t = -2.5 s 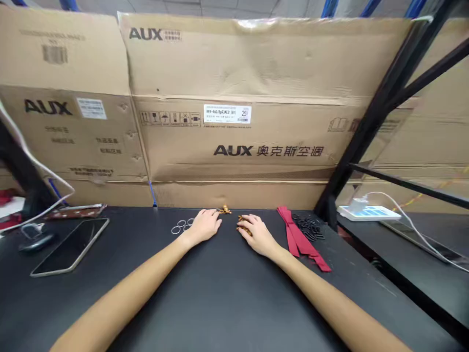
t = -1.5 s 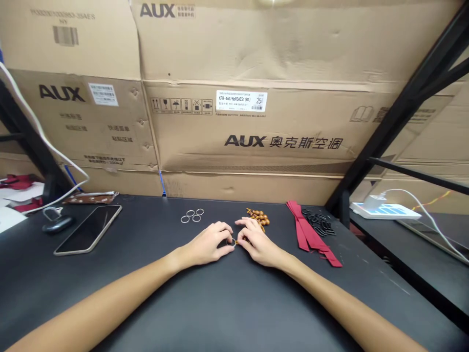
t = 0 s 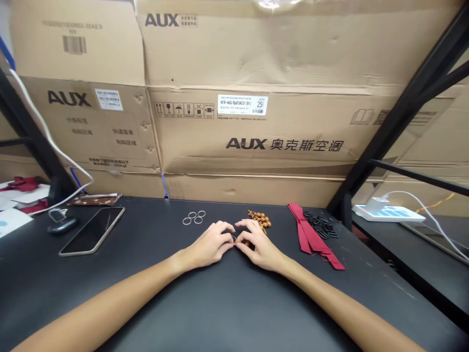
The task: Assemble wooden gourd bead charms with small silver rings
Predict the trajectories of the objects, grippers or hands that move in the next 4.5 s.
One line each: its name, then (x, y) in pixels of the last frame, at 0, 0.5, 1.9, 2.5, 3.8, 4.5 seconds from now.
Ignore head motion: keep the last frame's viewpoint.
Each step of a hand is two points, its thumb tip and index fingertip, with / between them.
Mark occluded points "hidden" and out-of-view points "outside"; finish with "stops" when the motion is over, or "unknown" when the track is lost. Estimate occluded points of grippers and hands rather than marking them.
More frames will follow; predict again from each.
left hand: (232, 244)/(234, 248) (231, 242)/(231, 246) (214, 221)/(216, 215) (208, 218)/(212, 216) (232, 253)/(233, 227) (231, 253)/(233, 227)
right hand: (240, 243)/(239, 245) (244, 235)/(242, 235) (247, 228)/(243, 219) (248, 228)/(244, 220) (237, 274)/(227, 240) (239, 273)/(228, 239)

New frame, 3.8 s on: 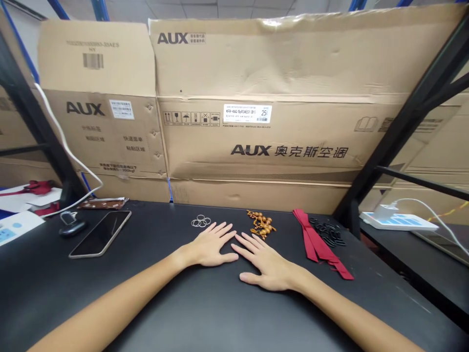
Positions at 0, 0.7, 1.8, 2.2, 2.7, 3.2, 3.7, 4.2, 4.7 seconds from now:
small silver ring: hidden hidden hidden hidden hidden hidden hidden (219, 232) (232, 244)
left hand: (237, 258)/(238, 232) (236, 258)/(238, 232) (234, 260)/(237, 233) (233, 268)/(239, 238) (238, 289)/(248, 253) (237, 285)/(245, 249) (231, 251)/(228, 233) (237, 259)/(234, 243) (234, 253)/(234, 247)

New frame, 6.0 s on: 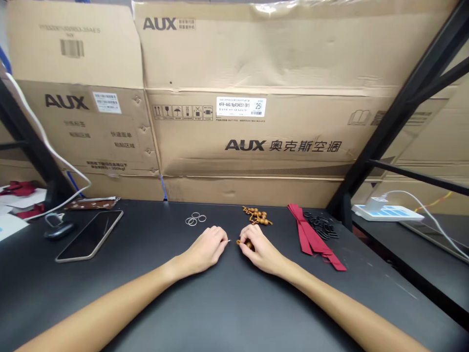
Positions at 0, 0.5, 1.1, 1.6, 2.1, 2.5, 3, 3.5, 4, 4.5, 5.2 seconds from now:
wooden gourd bead charm: (244, 242) (243, 243) (241, 244) (242, 245) (245, 245) (243, 250) (239, 250) (243, 251) (246, 247) stops
left hand: (227, 241)/(227, 246) (230, 240)/(230, 248) (232, 242)/(231, 247) (233, 244)/(233, 250) (235, 254)/(235, 254) (236, 255)/(241, 258) (232, 246)/(233, 250) (234, 249)/(235, 253) stops
right hand: (243, 243)/(243, 246) (241, 243)/(242, 248) (239, 244)/(241, 249) (240, 242)/(242, 248) (240, 241)/(242, 246) (239, 251)/(236, 251) (238, 247)/(237, 249) (236, 251)/(235, 250) (240, 248)/(236, 249) stops

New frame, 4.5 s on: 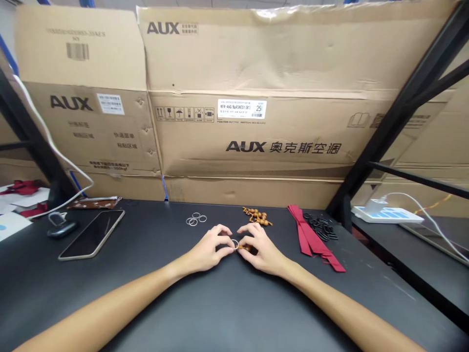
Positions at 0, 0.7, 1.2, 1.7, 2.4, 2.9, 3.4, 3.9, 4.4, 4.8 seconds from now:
small silver ring: (234, 244) (233, 246) (234, 248) (231, 248) (239, 209) stops
wooden gourd bead charm: (245, 247) (243, 245) (243, 245) (244, 240) (227, 205) stops
small silver ring: (202, 218) (202, 218) (202, 218) (202, 218) (202, 218) (202, 218) (202, 218) (207, 219) (224, 231) (226, 234)
wooden gourd bead charm: hidden hidden hidden hidden hidden hidden hidden (254, 219) (255, 229) (248, 240)
left hand: (233, 249)/(235, 253) (233, 252)/(233, 253) (233, 251)/(233, 254) (230, 247)/(229, 252) (230, 249)/(226, 233) (228, 253)/(226, 232) (229, 253)/(227, 233) (223, 241)/(215, 226) (227, 248)/(230, 239) (227, 248)/(231, 239)
right hand: (241, 249)/(240, 250) (241, 245)/(239, 248) (241, 244)/(240, 247) (243, 235)/(242, 232) (238, 250)/(235, 234) (238, 251)/(234, 233) unknown

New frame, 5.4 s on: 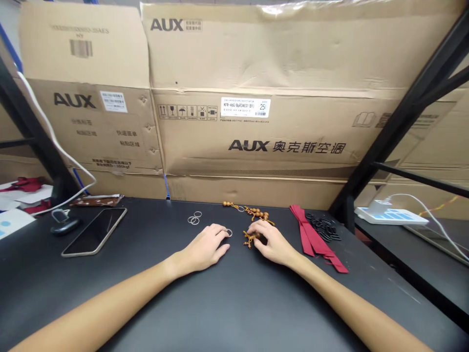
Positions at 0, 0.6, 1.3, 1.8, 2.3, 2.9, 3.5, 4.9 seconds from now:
small silver ring: (228, 233) (227, 238) (226, 241) (228, 241) (232, 244) stops
wooden gourd bead charm: (250, 240) (240, 238) (245, 243) (243, 243) stops
left hand: (229, 246)/(233, 239) (226, 241)/(226, 244) (224, 241)/(225, 247) (227, 239)/(225, 248) (232, 241)/(229, 250) (231, 240)/(230, 248) (232, 252)/(227, 249) (231, 249)/(231, 251)
right hand: (259, 240)/(249, 236) (251, 239)/(243, 234) (247, 245)/(245, 244) (243, 246)/(241, 246) stops

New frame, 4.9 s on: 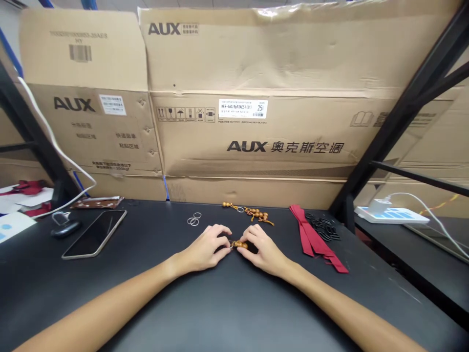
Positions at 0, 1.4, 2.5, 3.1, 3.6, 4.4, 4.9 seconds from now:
small silver ring: (230, 245) (231, 246) (227, 210) stops
wooden gourd bead charm: (240, 244) (242, 241) (233, 207) stops
small silver ring: (194, 222) (194, 222) (194, 222) (194, 222) (200, 222) (228, 238) (233, 238)
small silver ring: (191, 221) (191, 221) (191, 221) (191, 221) (197, 221) (227, 233) (227, 234)
left hand: (230, 250)/(230, 252) (229, 250)/(230, 252) (229, 248)/(228, 230) stops
right hand: (240, 247)/(241, 247) (242, 243)/(242, 241) (240, 256)/(235, 233) unknown

